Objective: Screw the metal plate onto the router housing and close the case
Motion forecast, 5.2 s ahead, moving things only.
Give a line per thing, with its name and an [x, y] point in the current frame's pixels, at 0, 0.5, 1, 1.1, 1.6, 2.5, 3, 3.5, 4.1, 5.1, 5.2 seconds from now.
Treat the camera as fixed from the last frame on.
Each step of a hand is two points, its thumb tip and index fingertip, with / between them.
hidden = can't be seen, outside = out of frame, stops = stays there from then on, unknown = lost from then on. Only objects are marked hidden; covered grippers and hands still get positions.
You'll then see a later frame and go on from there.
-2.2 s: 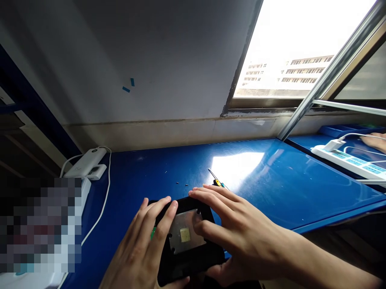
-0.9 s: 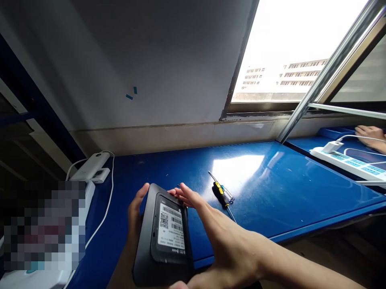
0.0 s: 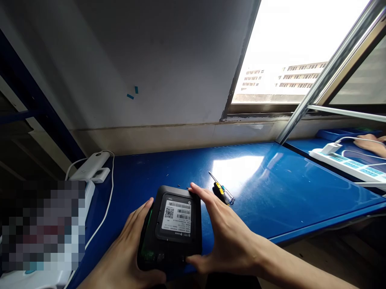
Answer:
black router cover with barcode label: [175, 222] [175, 230] [167, 234] [167, 234] [167, 230] [168, 232] [167, 230] [168, 228] stops
left hand: [152, 261]/[153, 202] [160, 261]/[149, 202] [147, 261]/[149, 199] [147, 258]/[150, 199] [150, 251]/[156, 202] [145, 261]/[155, 210] [142, 258]/[156, 207] [142, 261]/[159, 208] [144, 253]/[164, 210] [177, 257]/[172, 206] [176, 255]/[171, 206]
right hand: [192, 260]/[192, 183] [197, 274]/[186, 189] [190, 270]/[171, 191] [190, 269]/[170, 193] [191, 268]/[169, 194] [184, 267]/[168, 200] [184, 269]/[168, 203] [195, 257]/[168, 203] [184, 238]/[165, 207] [215, 193]/[219, 189] [214, 193]/[218, 190]

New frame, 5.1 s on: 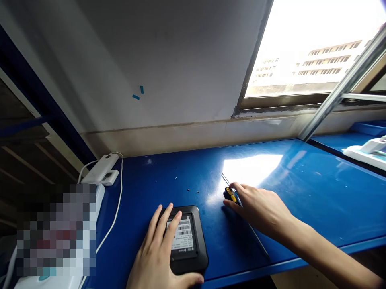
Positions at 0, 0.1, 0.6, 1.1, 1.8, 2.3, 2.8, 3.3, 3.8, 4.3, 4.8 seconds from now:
black and yellow screwdriver: [236, 204] [234, 204] [222, 181] [210, 170] [213, 179] [214, 183] [214, 182] [214, 182] [213, 184] [211, 182] [199, 179]
small dark screw: [198, 193] [198, 193] [198, 193] [197, 192] [193, 208] [192, 216] [192, 214] [192, 214] hidden hidden hidden
left hand: [188, 270]/[181, 212] [187, 267]/[181, 212] [189, 271]/[181, 214] [195, 274]/[182, 214] [197, 273]/[182, 214] [195, 272]/[182, 215] [195, 272]/[182, 215] [195, 270]/[183, 214] [196, 270]/[182, 215] [200, 270]/[182, 215] [197, 272]/[183, 215]
right hand: [228, 199]/[233, 194] [227, 199]/[232, 196] [218, 175]/[220, 173] [212, 166]/[216, 163] [222, 167]/[222, 165] [223, 170]/[222, 168] [224, 170]/[222, 167] [224, 172]/[222, 168] [223, 174]/[221, 170] [216, 182]/[217, 167] [206, 180]/[206, 168]

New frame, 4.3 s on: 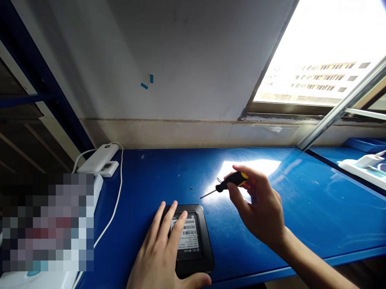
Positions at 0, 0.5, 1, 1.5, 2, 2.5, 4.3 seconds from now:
black and yellow screwdriver: [227, 183] [214, 178] [233, 192] [245, 221] [245, 220] [256, 238] hidden
small dark screw: [191, 188] [190, 188] [194, 203] [199, 243] [198, 244] [200, 243] hidden
left hand: [203, 272]/[184, 213] [199, 273]/[185, 213] [192, 261]/[181, 209] [190, 253]/[179, 208] [189, 254]/[178, 209] [191, 254]/[179, 210] [188, 256]/[189, 232]
right hand: [228, 183]/[232, 168] [216, 180]/[218, 168] [240, 194]/[244, 178] [262, 214]/[257, 202] [259, 213]/[255, 201] [266, 241]/[271, 222] unknown

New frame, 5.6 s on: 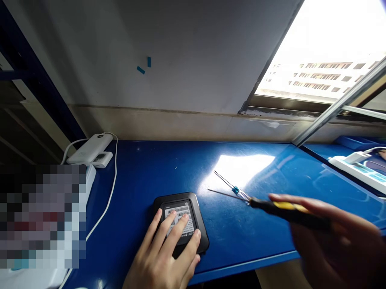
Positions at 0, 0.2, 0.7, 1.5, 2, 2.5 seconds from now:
black and yellow screwdriver: hidden [212, 165] [203, 164] [219, 220] [208, 218] [207, 214]
small screw: [176, 167] [176, 167] [174, 168] [163, 234] stops
left hand: [185, 245]/[200, 232] [188, 244]/[200, 231] [173, 238]/[176, 223] [144, 230]/[151, 224] [144, 229]/[152, 224] [149, 231]/[159, 232]

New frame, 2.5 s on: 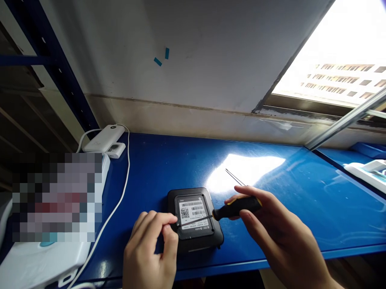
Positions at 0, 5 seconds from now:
black and yellow screwdriver: [229, 210] [241, 163]
right hand: [240, 207]/[235, 190] [244, 153]/[247, 138]

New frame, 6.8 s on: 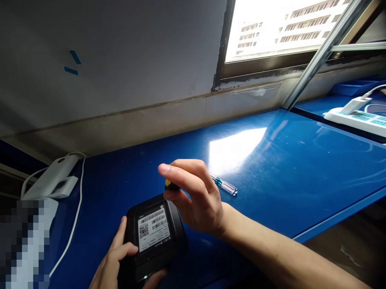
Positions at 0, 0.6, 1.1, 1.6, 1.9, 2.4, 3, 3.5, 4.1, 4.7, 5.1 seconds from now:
black and yellow screwdriver: [169, 188] [174, 179] [174, 179] [177, 182] [184, 175] [195, 165] [192, 167] [179, 185] [174, 186] stops
right hand: [172, 189]/[154, 171] [177, 181]/[166, 160] [181, 177]/[170, 157] [183, 181]/[175, 159] [187, 174]/[180, 154] [196, 162]/[192, 143] [193, 163]/[189, 143] [176, 167]/[173, 153] [177, 162]/[168, 155] [167, 165]/[170, 155] [168, 164]/[169, 152]

